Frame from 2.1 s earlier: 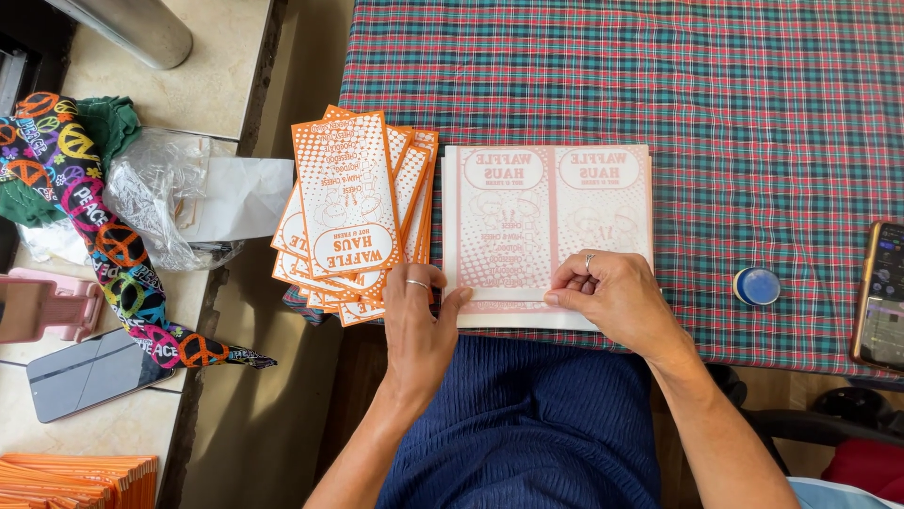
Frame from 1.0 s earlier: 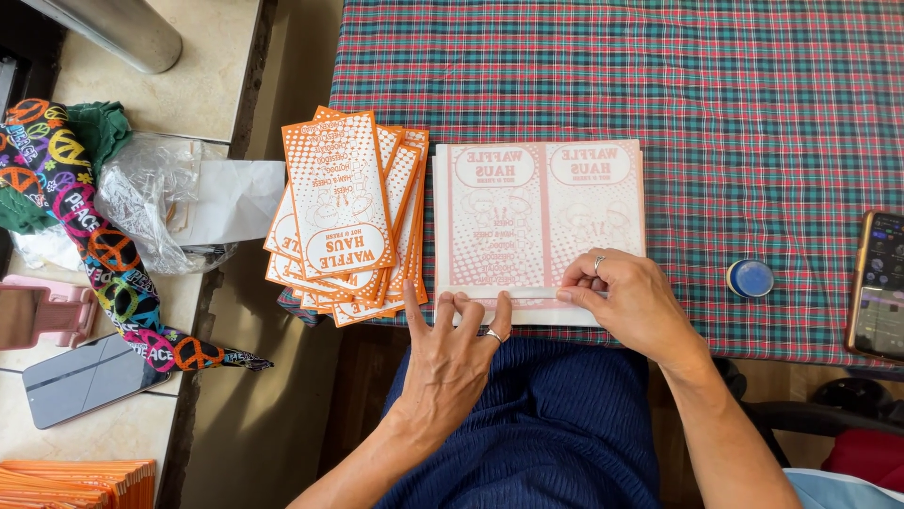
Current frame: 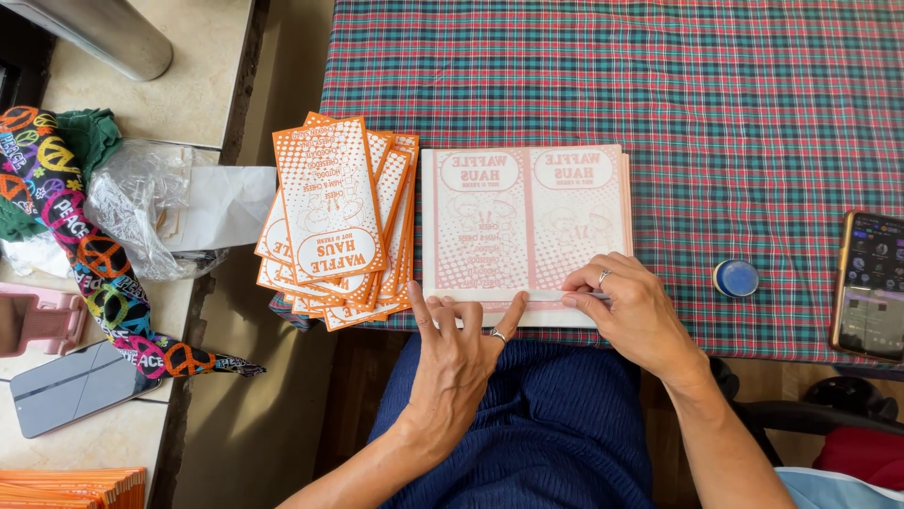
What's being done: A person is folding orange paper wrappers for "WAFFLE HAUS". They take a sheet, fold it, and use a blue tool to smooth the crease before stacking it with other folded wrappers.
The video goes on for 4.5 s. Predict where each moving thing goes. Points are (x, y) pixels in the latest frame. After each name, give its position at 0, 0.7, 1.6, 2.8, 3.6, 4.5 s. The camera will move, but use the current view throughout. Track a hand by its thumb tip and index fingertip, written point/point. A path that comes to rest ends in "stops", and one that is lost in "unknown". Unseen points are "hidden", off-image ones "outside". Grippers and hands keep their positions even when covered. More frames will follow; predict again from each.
Waffle Haus printed paper wrapper: (525, 223) (523, 223) (524, 222) (520, 226) (523, 223) (546, 227)
round blue cap: (736, 279) (736, 279) (736, 279) (606, 304) (512, 299) (631, 299)
left hand: (480, 334)/(529, 293) (485, 329)/(544, 294) (483, 330)/(542, 291) (490, 335)/(537, 297) (491, 342)/(481, 289) (515, 343)/(509, 301)
right hand: (564, 297)/(568, 292) (572, 297)/(589, 294) (641, 290)/(642, 277) (587, 320)/(598, 299) (492, 317)/(508, 283) (606, 314)/(641, 278)

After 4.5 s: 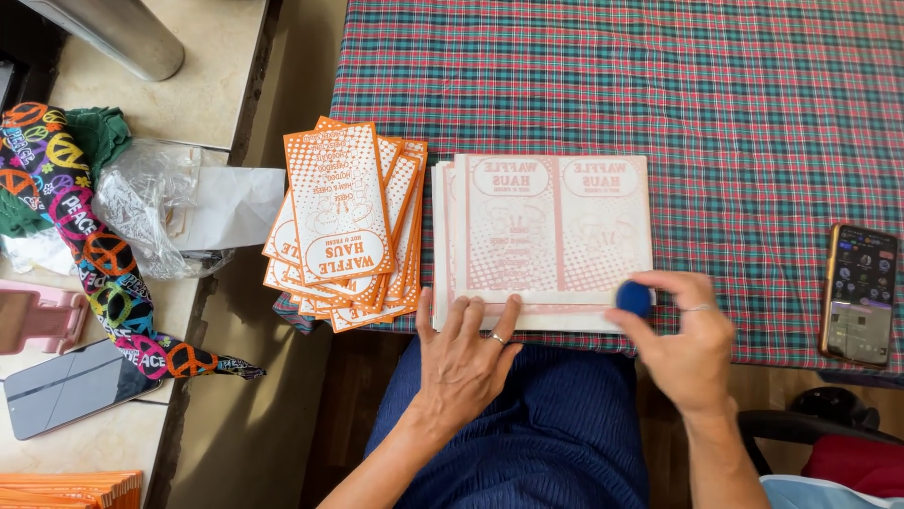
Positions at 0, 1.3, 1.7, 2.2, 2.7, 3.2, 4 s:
Waffle Haus printed paper wrapper: (552, 229) (556, 236) (552, 234) (551, 236) (556, 234) (521, 240) (514, 225)
round blue cap: (634, 298) (446, 288) (403, 272) (391, 267) stops
left hand: (520, 341)/(516, 300) (459, 298)/(441, 268) (406, 282)/(400, 254) (453, 309)/(449, 298) (459, 321)/(453, 330) (497, 325)/(512, 313) (533, 328)/(545, 317)
right hand: (609, 314)/(642, 279) (557, 323)/(555, 308) (557, 321)/(554, 306) (555, 323)/(553, 312) (515, 314)/(518, 302) (569, 316)/(564, 325) (600, 311)/(598, 313)

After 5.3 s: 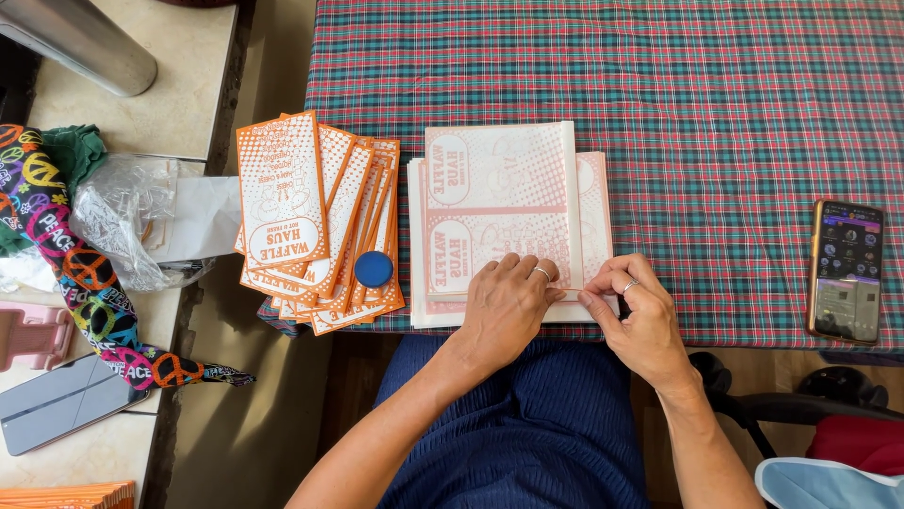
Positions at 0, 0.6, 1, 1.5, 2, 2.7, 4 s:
left hand: (558, 290)/(549, 280) (557, 290)/(549, 277) (559, 291)/(549, 273) (532, 304)/(514, 288) (501, 294)/(478, 297) (454, 298)/(438, 301) (448, 294)/(433, 303)
right hand: (579, 289)/(587, 296) (577, 290)/(585, 295) (594, 296)/(596, 286) (581, 323)/(567, 304) (551, 330)/(543, 304) (547, 328)/(537, 306) (545, 325)/(533, 301)

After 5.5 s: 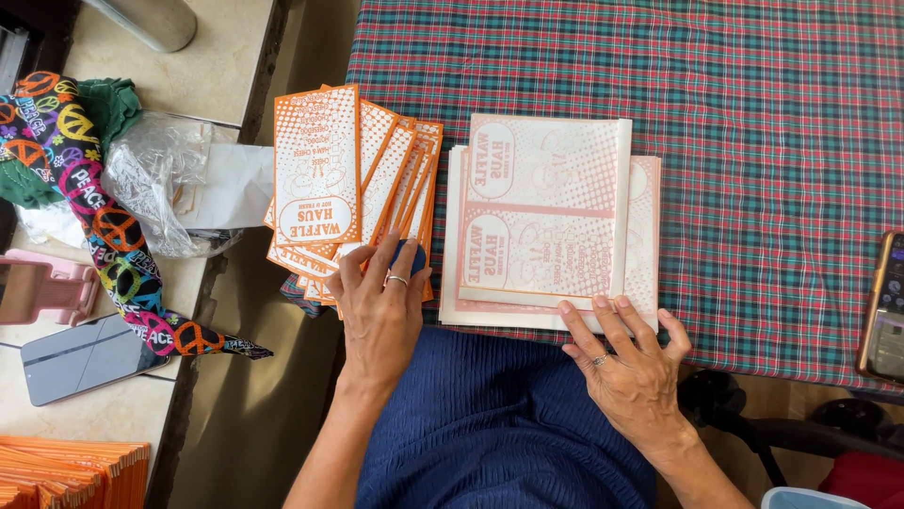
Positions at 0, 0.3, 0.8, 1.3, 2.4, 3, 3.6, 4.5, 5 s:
Waffle Haus printed paper wrapper: (545, 211) (543, 211) (540, 211) (547, 210) (555, 211) (542, 232) (550, 296) (543, 386) (551, 390)
round blue cap: (408, 259) (520, 305) (530, 306) (558, 302) (667, 316) (735, 308) (736, 299) stops
left hand: (426, 267)/(414, 242) (540, 336)/(540, 305) (554, 326)/(551, 296) (579, 316)/(577, 291) (561, 333)/(548, 300) (571, 342)/(560, 322) (612, 409)/(604, 399) (580, 354)/(591, 341) (549, 342)/(544, 339)
right hand: (565, 339)/(565, 308) (566, 339)/(566, 309) (570, 343)/(584, 305) (578, 340)/(613, 304) (650, 323)/(661, 316) (721, 297)/(729, 293) (650, 359)/(625, 362) (606, 390)/(597, 364) (621, 421)/(619, 412)

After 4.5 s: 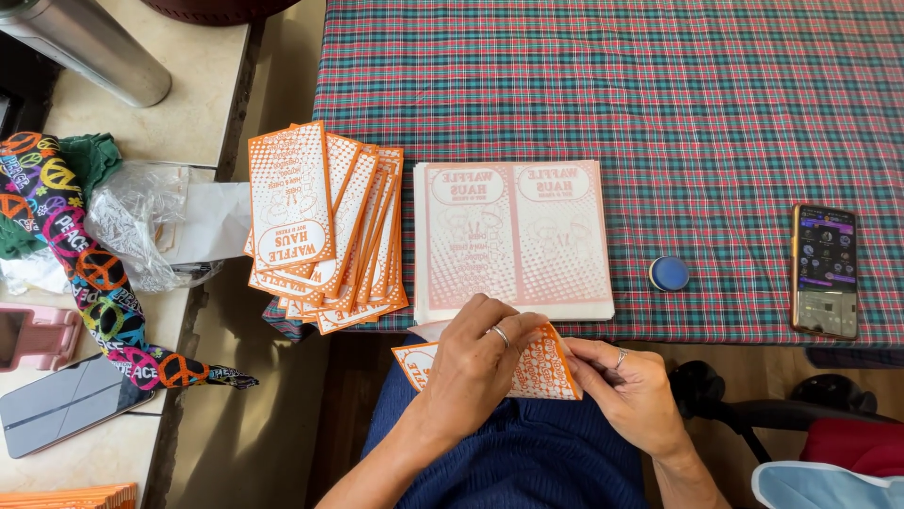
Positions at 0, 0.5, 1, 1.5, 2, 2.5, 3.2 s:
Waffle Haus printed paper wrapper: (508, 365) (515, 365) (514, 364) (517, 362) (572, 278) (513, 221) (512, 222)
left hand: (534, 327)/(542, 313) (508, 321)/(503, 319) (511, 332)/(511, 328) (512, 332)/(512, 330) (545, 266)/(545, 260) (471, 293)/(484, 293) (487, 296)/(486, 294)
right hand: (568, 364)/(557, 341) (578, 384)/(576, 376) (585, 382)/(583, 373) (586, 384)/(585, 373) (620, 288)/(642, 274) (550, 288)/(540, 290) (545, 286)/(538, 289)

